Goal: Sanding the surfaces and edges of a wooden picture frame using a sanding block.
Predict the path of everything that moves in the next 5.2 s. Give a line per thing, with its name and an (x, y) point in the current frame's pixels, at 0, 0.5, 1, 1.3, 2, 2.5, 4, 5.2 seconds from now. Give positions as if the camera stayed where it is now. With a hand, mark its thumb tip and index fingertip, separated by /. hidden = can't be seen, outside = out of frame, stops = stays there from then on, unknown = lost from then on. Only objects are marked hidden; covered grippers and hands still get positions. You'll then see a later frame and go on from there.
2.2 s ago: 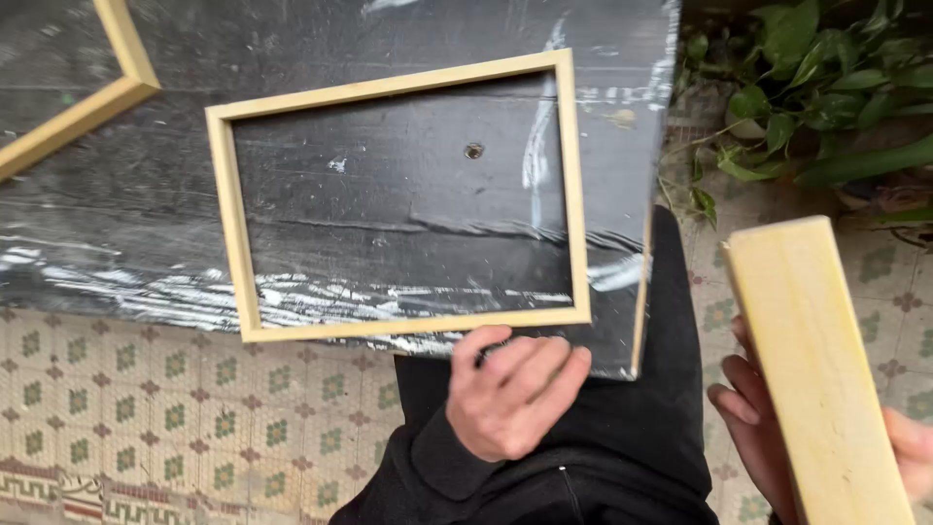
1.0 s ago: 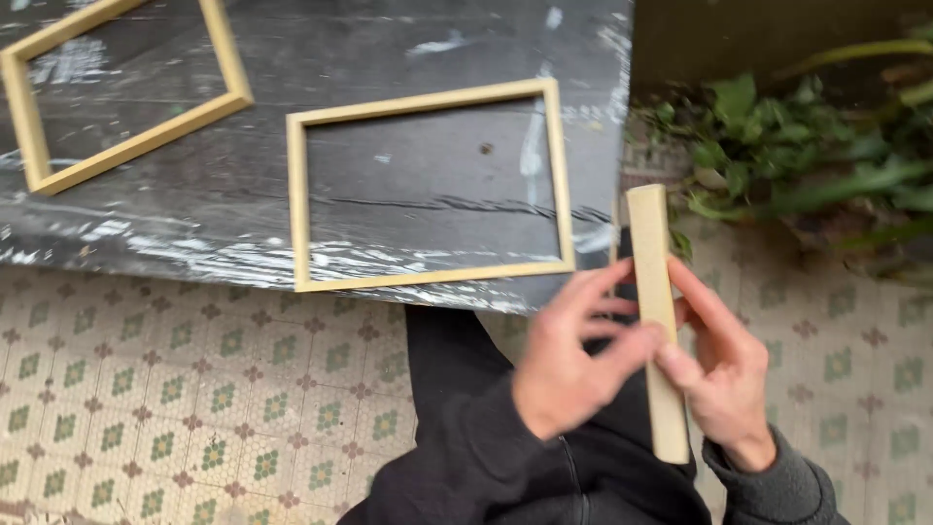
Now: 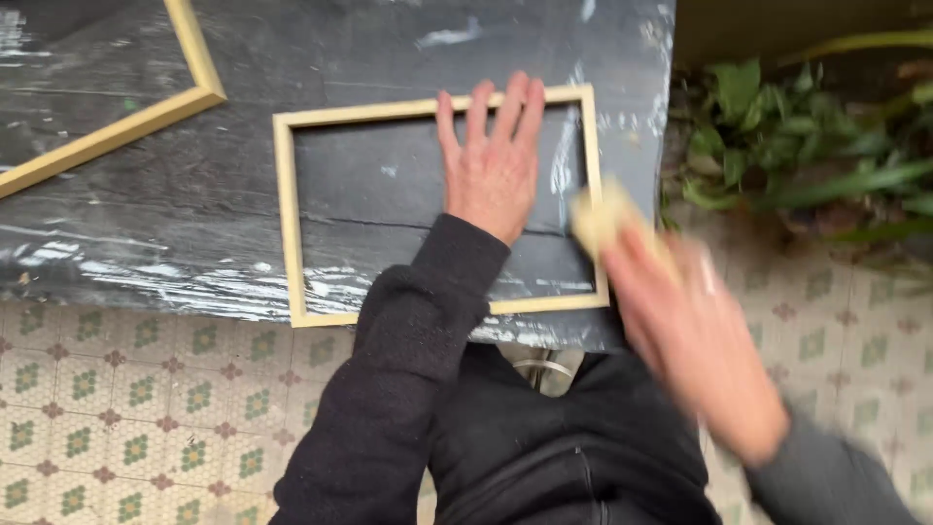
long pale sanding block: (653, 292) (646, 226) (637, 247) (631, 256) (619, 189) (640, 313) (635, 268) (627, 186)
right hand: (626, 321)/(605, 250) (628, 247)/(611, 184) (613, 261)/(596, 202) (616, 271)/(591, 207) (607, 222)/(600, 164) (610, 316)/(598, 256) (624, 263)/(611, 210) (611, 213)/(601, 156)

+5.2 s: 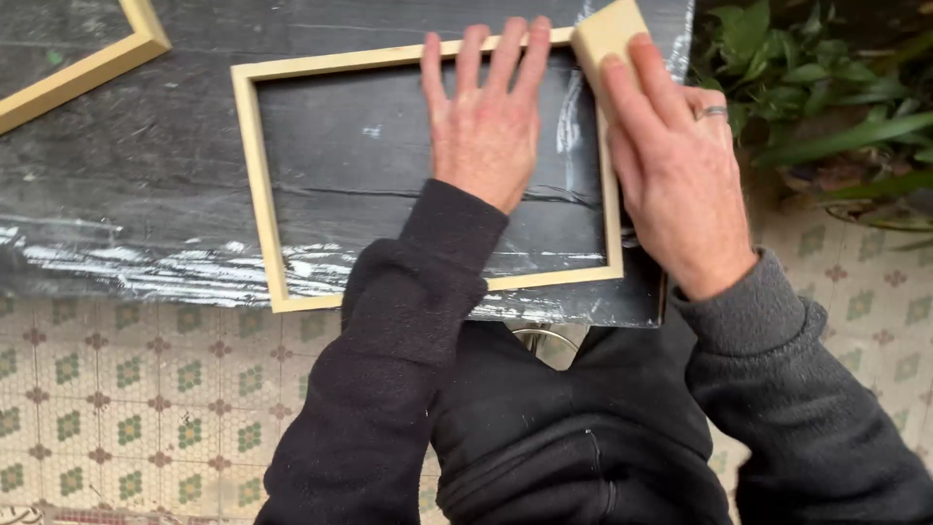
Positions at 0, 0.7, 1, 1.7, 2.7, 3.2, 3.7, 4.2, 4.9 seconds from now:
rectangular wooden picture frame: (432, 172) (440, 156) (451, 146) (512, 136) (495, 145) (495, 135) (498, 143) (500, 140) (495, 134)
long pale sanding block: (647, 131) (803, 253) (805, 238) (711, 42) (660, 243) (648, 51) (666, 225) (646, 65) (656, 116)
left hand: (524, 104)/(534, 21) (481, 76)/outside (467, 52)/(492, 10) (524, 1)/outside (516, 4)/outside (529, 2)/outside (519, 5)/outside (528, 9)/outside outside
right hand: (626, 165)/(618, 96) (788, 247)/(817, 196) (795, 245)/(824, 202) (657, 45)/outside (612, 191)/(605, 120) (618, 67)/outside (627, 240)/(628, 167) (607, 64)/outside (624, 131)/(621, 66)

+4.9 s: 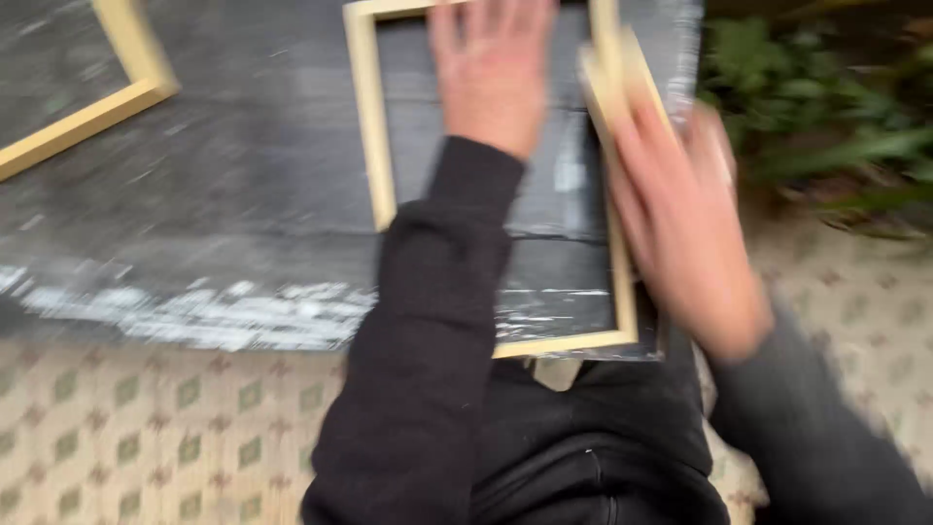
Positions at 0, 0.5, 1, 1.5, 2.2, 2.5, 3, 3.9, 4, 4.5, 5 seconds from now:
rectangular wooden picture frame: (496, 172) (494, 173) (493, 186) (497, 179) (503, 176) (494, 183) (497, 168) (488, 196) (493, 185) (507, 163) (507, 163)
long pale sanding block: (653, 168) (654, 171) (651, 331) (629, 133) (650, 136) (644, 160) (655, 158) (652, 302) (654, 291) (773, 253) (756, 289)
left hand: (524, 45)/outside (519, 57)/outside (510, 60)/outside (528, 57)/outside (533, 57)/outside (524, 59)/outside (526, 36)/outside (507, 60)/outside (507, 62)/outside (514, 91)/outside (567, 334)/(614, 258)
right hand: (623, 180)/(620, 121) (631, 219)/(628, 155) (602, 297)/(603, 231) (601, 157)/(610, 80) (611, 121)/(608, 53) (610, 169)/(601, 94) (642, 200)/(622, 137) (637, 288)/(619, 226) (629, 310)/(621, 252) (762, 250)/(792, 195) (742, 283)/(765, 238)

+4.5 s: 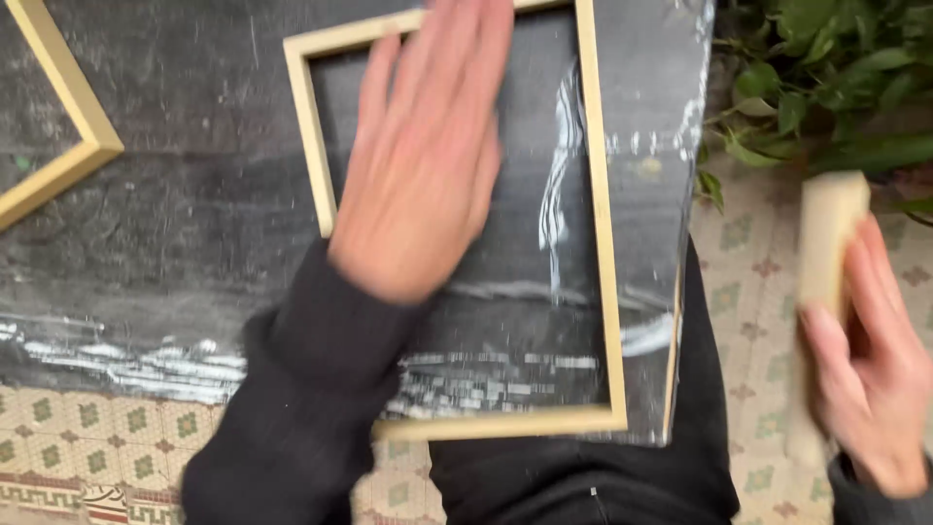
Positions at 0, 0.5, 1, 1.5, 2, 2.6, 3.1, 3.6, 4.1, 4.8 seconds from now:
rectangular wooden picture frame: (466, 219) (466, 219) (466, 219) (466, 219) (466, 219) (466, 219) (487, 247) (435, 283) (424, 277) (420, 270)
long pale sanding block: (825, 314) (804, 340) (811, 358) (799, 371) (793, 376) (797, 374) (858, 400) (776, 297) (677, 274) (675, 320)
left hand: (475, 130)/outside (552, 409)/(607, 328) (582, 146)/(581, 2) (597, 363)/(614, 235) (605, 472)/(622, 341) (581, 168)/(580, 51) (477, 98)/(509, 80) (463, 167)/(464, 92) (553, 142)/(577, 111) (549, 133)/(574, 99)
right hand: (810, 307)/(856, 239) (786, 330)/(821, 275) (788, 346)/(822, 289) (779, 364)/(811, 307) (772, 369)/(804, 312) (777, 365)/(807, 306) (826, 400)/(868, 335) (730, 304)/(735, 214) (649, 340)/(627, 256) (636, 325)/(619, 256)

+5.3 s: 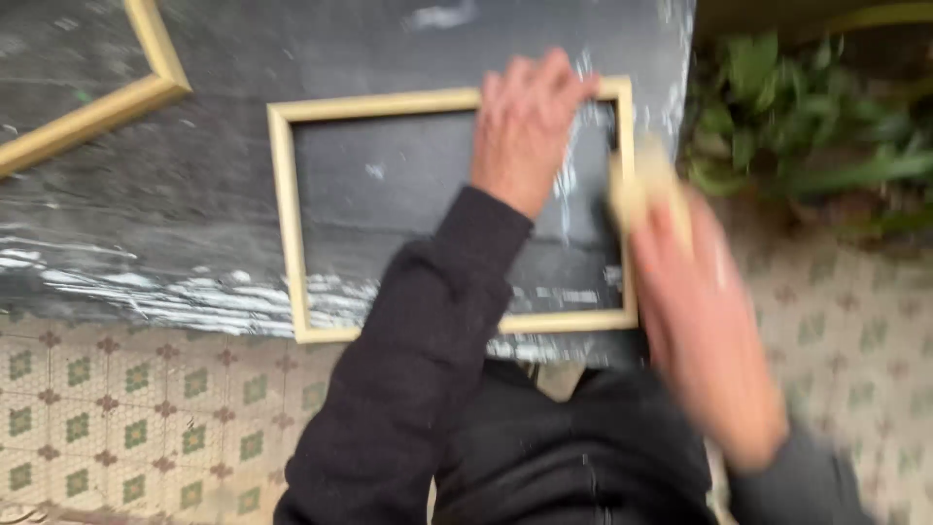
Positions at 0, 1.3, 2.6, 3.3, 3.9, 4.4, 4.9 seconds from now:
rectangular wooden picture frame: (458, 213) (461, 218) (455, 226) (461, 220) (464, 225) (471, 228) (492, 212)
long pale sanding block: (674, 265) (660, 215) (668, 208) (674, 204) (689, 233) (831, 203) (797, 241)
left hand: (562, 105)/(590, 78) (561, 112)/(590, 87) (572, 106)/(581, 72) (578, 102)/(585, 55) (579, 103)/(589, 64) (573, 106)/(593, 56) (386, 102)/(371, 71)
right hand: (648, 280)/(633, 214) (627, 231)/(627, 168) (639, 255)/(633, 197) (642, 250)/(635, 181) (641, 248)/(632, 185) (773, 191)/(800, 112) (753, 224)/(776, 150)

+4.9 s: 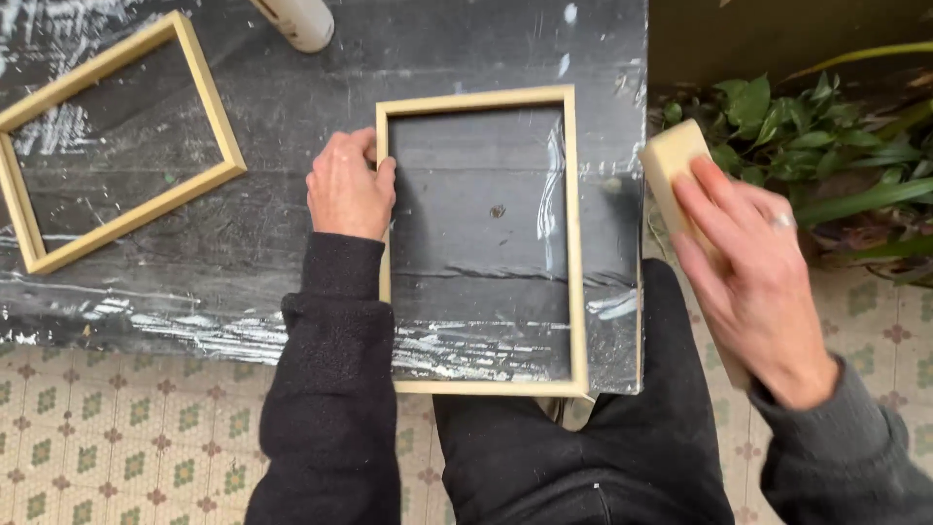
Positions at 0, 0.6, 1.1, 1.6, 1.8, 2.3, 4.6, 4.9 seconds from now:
long pale sanding block: (711, 251) (600, 301) (588, 181) (570, 298) (571, 230) (567, 258) (579, 211) (582, 286)
left hand: (389, 161)/(377, 139) (499, 137)/(502, 72) (506, 129)/(509, 69) (494, 134)/(499, 73) (505, 134)/(504, 74) (501, 136)/(502, 81) (507, 148)/(506, 133) (500, 138)/(503, 98)
right hand: (678, 239)/(682, 180) (570, 313)/(550, 256) (562, 192)/(558, 141) (545, 257)/(542, 194) (553, 235)/(548, 175) (535, 240)/(525, 179) (559, 229)/(547, 181) (564, 295)/(545, 247)

